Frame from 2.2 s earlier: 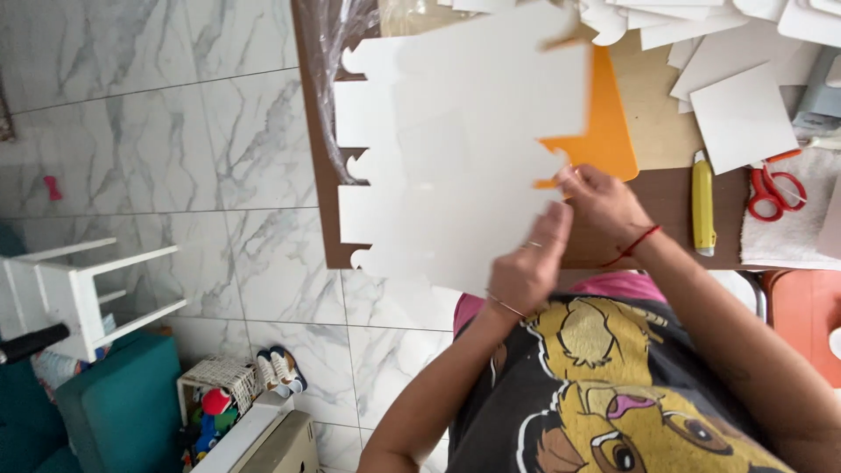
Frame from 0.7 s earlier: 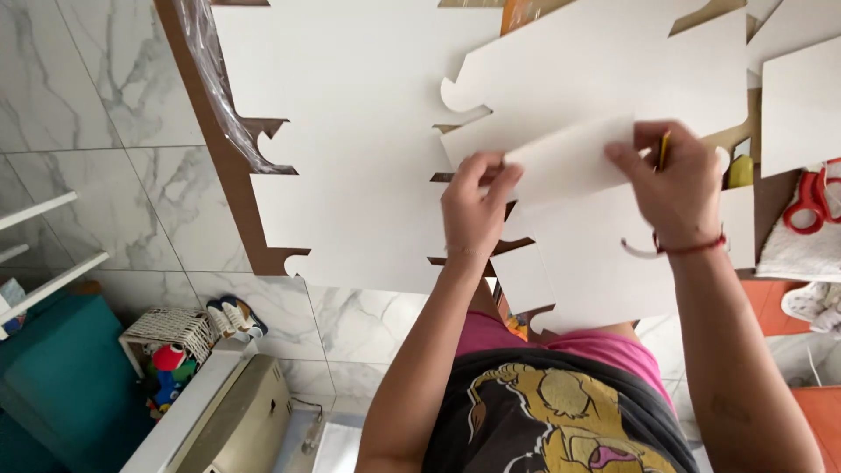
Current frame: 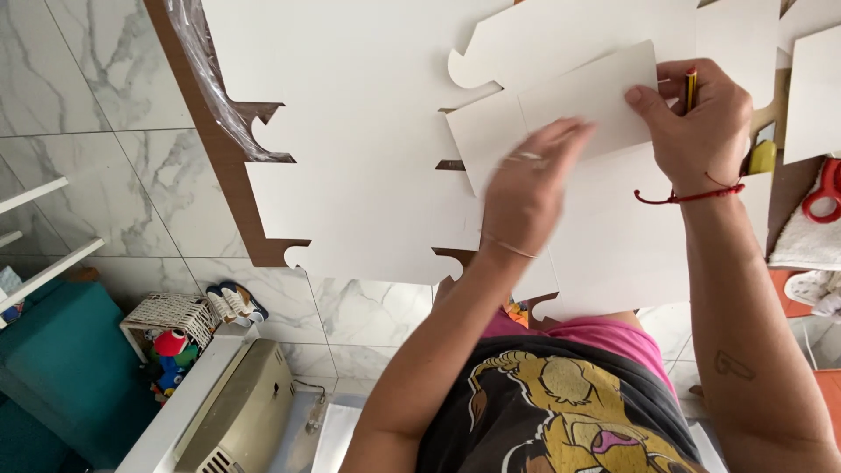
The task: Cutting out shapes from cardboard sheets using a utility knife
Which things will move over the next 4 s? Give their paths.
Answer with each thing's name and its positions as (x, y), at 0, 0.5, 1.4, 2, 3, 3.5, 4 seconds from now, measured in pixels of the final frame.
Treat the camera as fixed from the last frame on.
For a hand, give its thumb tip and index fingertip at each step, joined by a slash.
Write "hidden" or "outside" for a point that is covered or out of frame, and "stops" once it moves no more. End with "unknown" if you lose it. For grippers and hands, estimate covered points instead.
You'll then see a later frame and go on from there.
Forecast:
yellow and black pencil: (691, 92) (694, 96) (767, 100) (691, 75) (595, 191) (634, 170) (662, 108)
left hand: (546, 155)/(587, 124) (591, 137)/(621, 96) (588, 135)/(617, 93) (610, 127)/(634, 99) (536, 127)/(596, 130) (580, 150)/(623, 135) (566, 155)/(615, 133)
right hand: (634, 88)/(656, 77) (636, 89)/(656, 86) (798, 61)/(754, 48) (678, 70)/(683, 57) (583, 192)/(587, 181) (610, 171)/(621, 160) (650, 106)/(656, 94)

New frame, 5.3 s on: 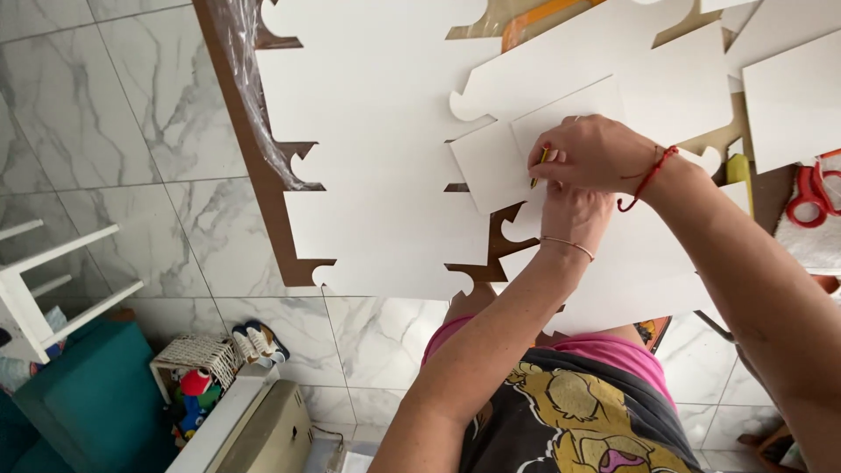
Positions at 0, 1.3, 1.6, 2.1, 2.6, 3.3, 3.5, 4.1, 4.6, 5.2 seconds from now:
small white cardboard rectangle: (572, 131) (577, 128) (568, 129) (396, 106) (365, 93) stops
yellow and black pencil: (540, 164) (780, 152) (783, 163) (788, 183) stops
yellow utility knife: (738, 173) (738, 173) (753, 180) (743, 216) (783, 194) (673, 111) (660, 98) (653, 99) (656, 116) (662, 159)
left hand: (577, 190)/(591, 172) (529, 165)/(537, 117) (539, 171)/(525, 109) (385, 131)/(348, 80) (492, 153)/(467, 121) (597, 145)/(616, 67) stops
right hand: (533, 173)/(540, 172) (745, 179)/(787, 183) (736, 194)/(769, 186) (728, 216)/(752, 214) (755, 202)/(793, 199) (673, 131)/(672, 106) (665, 121)/(675, 64) (660, 124)/(658, 71) (669, 143)/(657, 94) (671, 183)/(663, 137)

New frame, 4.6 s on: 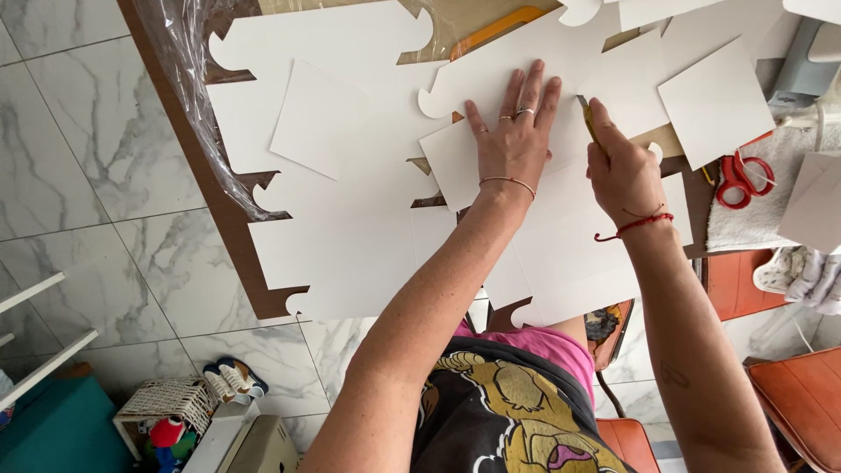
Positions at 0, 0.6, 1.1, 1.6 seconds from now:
yellow utility knife: (591, 126) (601, 163) (605, 180) (678, 268)
left hand: (543, 154)/(556, 80) (543, 155)/(556, 80) (544, 157)/(557, 80) (505, 95)/(493, 36)
right hand: (605, 149)/(590, 106) (612, 184)/(599, 143) (618, 202)/(604, 161) (662, 272)/(671, 277)

